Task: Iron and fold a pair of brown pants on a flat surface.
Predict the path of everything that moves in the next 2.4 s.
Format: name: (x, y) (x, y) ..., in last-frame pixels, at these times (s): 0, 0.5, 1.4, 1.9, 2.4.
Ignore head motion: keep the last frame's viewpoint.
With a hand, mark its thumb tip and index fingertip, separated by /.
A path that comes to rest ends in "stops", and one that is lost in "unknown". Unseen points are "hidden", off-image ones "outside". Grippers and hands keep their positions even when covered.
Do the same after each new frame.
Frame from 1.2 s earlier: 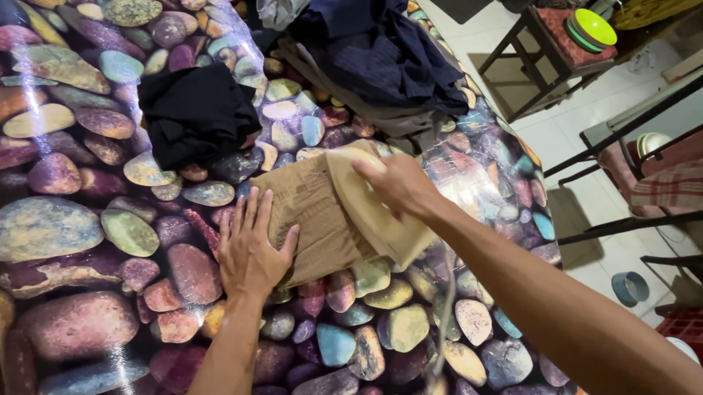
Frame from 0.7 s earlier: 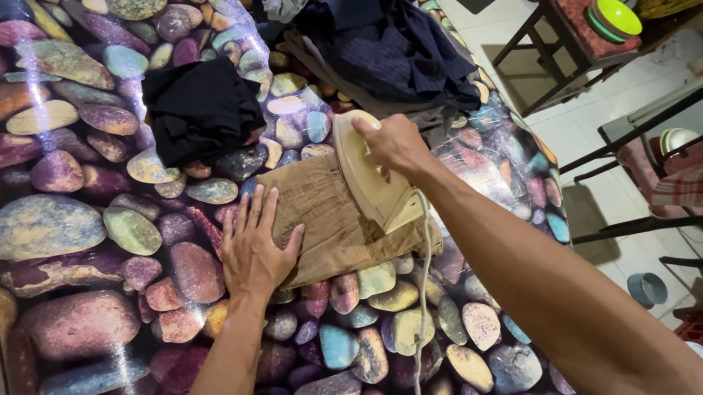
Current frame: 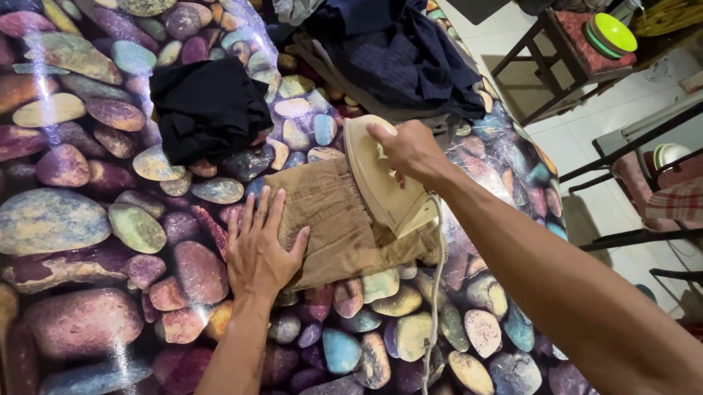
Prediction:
cream clothes iron: (389, 179) (411, 208) (411, 183) (437, 215) (413, 199)
right hand: (372, 128)/(381, 161) (402, 166)/(407, 193) (401, 131)/(411, 166) (432, 171)/(431, 203) (401, 155)/(405, 181)

